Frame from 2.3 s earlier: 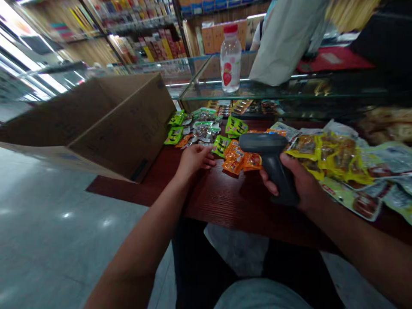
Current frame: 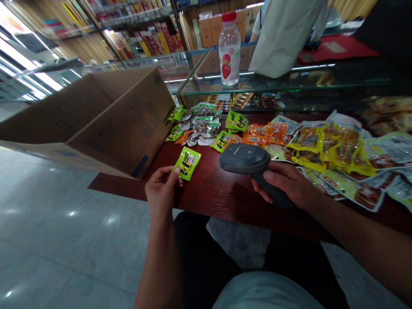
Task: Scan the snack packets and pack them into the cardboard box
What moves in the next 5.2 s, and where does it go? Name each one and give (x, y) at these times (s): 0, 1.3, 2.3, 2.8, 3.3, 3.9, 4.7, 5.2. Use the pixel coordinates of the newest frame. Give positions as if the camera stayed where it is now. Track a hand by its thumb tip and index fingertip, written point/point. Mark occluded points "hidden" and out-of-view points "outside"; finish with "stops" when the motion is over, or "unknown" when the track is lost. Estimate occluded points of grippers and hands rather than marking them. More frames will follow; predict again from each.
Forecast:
gray barcode scanner: (251, 165) (264, 151) (263, 153) (253, 161) (248, 168) (248, 169) (262, 152) (258, 153)
green snack packet: (187, 163) (217, 142) (217, 142) (217, 142) (217, 142) (217, 142) hidden hidden
green snack packet: (174, 134) (175, 131) (168, 140) (190, 159) (191, 162) (192, 162) (218, 141) (218, 141)
left hand: (181, 169)/(178, 168) (175, 139)/(172, 137) (172, 148)/(168, 147) (185, 166)/(183, 170) (183, 167)/(182, 175) (183, 168)/(182, 176) (182, 135)/(179, 139) (178, 131)/(175, 132)
right hand: (260, 173)/(258, 188) (274, 149)/(259, 160) (272, 151)/(258, 163) (262, 169)/(259, 185) (256, 179)/(256, 191) (256, 179)/(255, 193) (271, 152)/(259, 167) (266, 153)/(258, 170)

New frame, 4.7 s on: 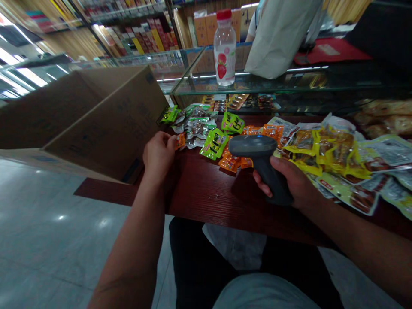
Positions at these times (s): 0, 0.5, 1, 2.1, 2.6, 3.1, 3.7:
gray barcode scanner: (259, 157) (255, 158) (259, 158) (247, 168) (246, 169) (242, 175) (242, 175)
green snack packet: (170, 115) (170, 115) (165, 113) (183, 170) stops
left hand: (177, 137)/(174, 142) (173, 134)/(170, 133) (173, 117)/(166, 120) (176, 167)/(173, 165) (174, 174)/(171, 178) (174, 176)/(171, 179) (172, 177)/(171, 179)
right hand: (269, 157)/(256, 172) (264, 158)/(256, 175) (269, 157)/(256, 173) (254, 174)/(249, 185) (253, 175)/(248, 188) (249, 184)/(250, 199) (249, 184)/(249, 199)

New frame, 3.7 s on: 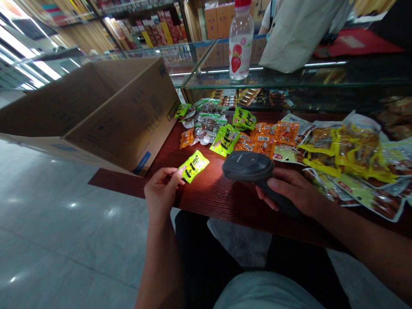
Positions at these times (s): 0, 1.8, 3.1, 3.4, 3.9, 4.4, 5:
gray barcode scanner: (255, 171) (271, 154) (259, 169) (258, 169) (262, 165) (270, 156) (271, 156)
green snack packet: (194, 166) (224, 140) stops
green snack packet: (183, 111) hidden (188, 161) (188, 161) (191, 159) (204, 160) (204, 160)
green snack packet: hidden hidden (184, 113) (184, 113) (184, 113) (181, 113) (165, 121)
right hand: (263, 180)/(262, 196) (281, 156)/(266, 170) (268, 180)/(264, 195) (270, 181)/(264, 195) (273, 171)/(266, 187) (279, 158)/(266, 174) (281, 156)/(269, 174)

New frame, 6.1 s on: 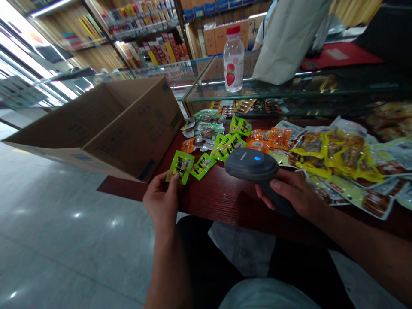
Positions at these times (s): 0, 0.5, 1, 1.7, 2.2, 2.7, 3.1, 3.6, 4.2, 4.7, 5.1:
gray barcode scanner: (258, 170) (256, 175) (257, 173) (282, 153) (279, 150) (273, 158) (270, 158) (271, 157) (259, 172) (248, 183) (246, 186)
green snack packet: (181, 167) (188, 166) (198, 164) (215, 157) (213, 163) (213, 163) (213, 163) (213, 163) hidden hidden hidden
green snack packet: hidden hidden hidden (183, 123) hidden hidden hidden (178, 122) (195, 163) (190, 169) (190, 171)
left hand: (176, 175)/(172, 172) (181, 175)/(179, 170) (188, 171)/(187, 169) (213, 146)/(212, 139) (177, 123)/(179, 118) (173, 143)/(179, 140) (186, 128)/(187, 127) (177, 130)/(179, 126) (189, 166)/(188, 169) (184, 172)/(182, 176) (182, 176)/(182, 176)
right hand: (267, 181)/(261, 195) (266, 187)/(260, 198) (267, 184)/(263, 199) (290, 156)/(271, 156) (286, 154)/(269, 161) (279, 160)/(264, 165) (278, 159)/(263, 166) (278, 161)/(264, 168) (266, 184)/(261, 196) (255, 199)/(256, 209) (254, 201)/(256, 212)

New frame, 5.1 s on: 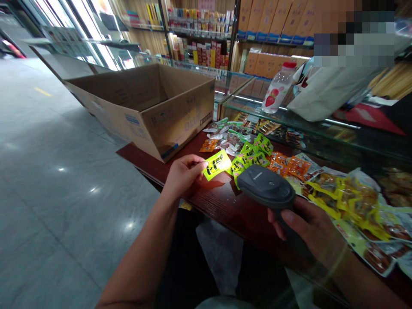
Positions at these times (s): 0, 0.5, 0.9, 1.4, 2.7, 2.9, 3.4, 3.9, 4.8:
gray barcode scanner: (270, 193) (300, 189) (307, 185) (296, 177) (302, 164) (300, 166) (286, 170) (289, 170) (325, 169)
green snack packet: (217, 164) (247, 153) stops
orange snack packet: (209, 146) (209, 146) (209, 145) (210, 145) (192, 156) stops
clear green-edged snack packet: hidden hidden (230, 143) (230, 143) (231, 137) (230, 134) (236, 136) (236, 136) (256, 172)
left hand: (208, 166)/(206, 167) (241, 154)/(238, 155) (219, 140)/(220, 139) (206, 153)/(210, 145) (227, 145)/(224, 135) (226, 142)/(224, 138) (230, 139)/(228, 139) (228, 140)/(228, 139) (243, 175)/(240, 177)
right hand: (278, 208)/(272, 220) (307, 199)/(291, 207) (313, 193)/(295, 201) (300, 183)/(292, 199) (306, 169)/(295, 182) (302, 171)/(292, 185) (288, 182)/(281, 191) (290, 180)/(283, 192) (332, 177)/(309, 182)

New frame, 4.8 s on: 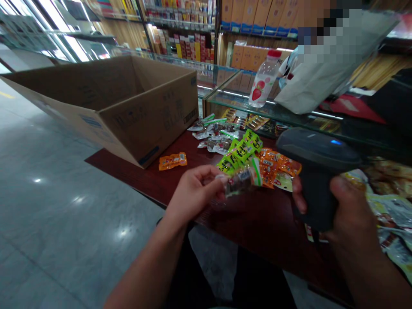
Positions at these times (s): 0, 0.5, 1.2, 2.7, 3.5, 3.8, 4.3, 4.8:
gray barcode scanner: (318, 168) (335, 168) (314, 168) (289, 174) (303, 172) (336, 165) (338, 165) (328, 165)
clear green-edged snack packet: (242, 179) (269, 211) stops
clear green-edged snack packet: (216, 144) (216, 144) (216, 142) (220, 137) (224, 134) (267, 189) (276, 198) (276, 198)
left hand: (230, 179)/(227, 182) (248, 194)/(243, 185) (212, 148)/(202, 141) (209, 139)/(209, 136) (213, 140)/(211, 136) (253, 194)/(245, 193) (212, 143)/(212, 142) (200, 147)/(200, 146)
right hand: (326, 177)/(301, 183) (343, 177)/(316, 180) (318, 173)/(301, 188) (295, 184)/(286, 200) (309, 183)/(294, 195) (346, 176)/(315, 166) (349, 175)/(316, 168) (336, 172)/(311, 173)

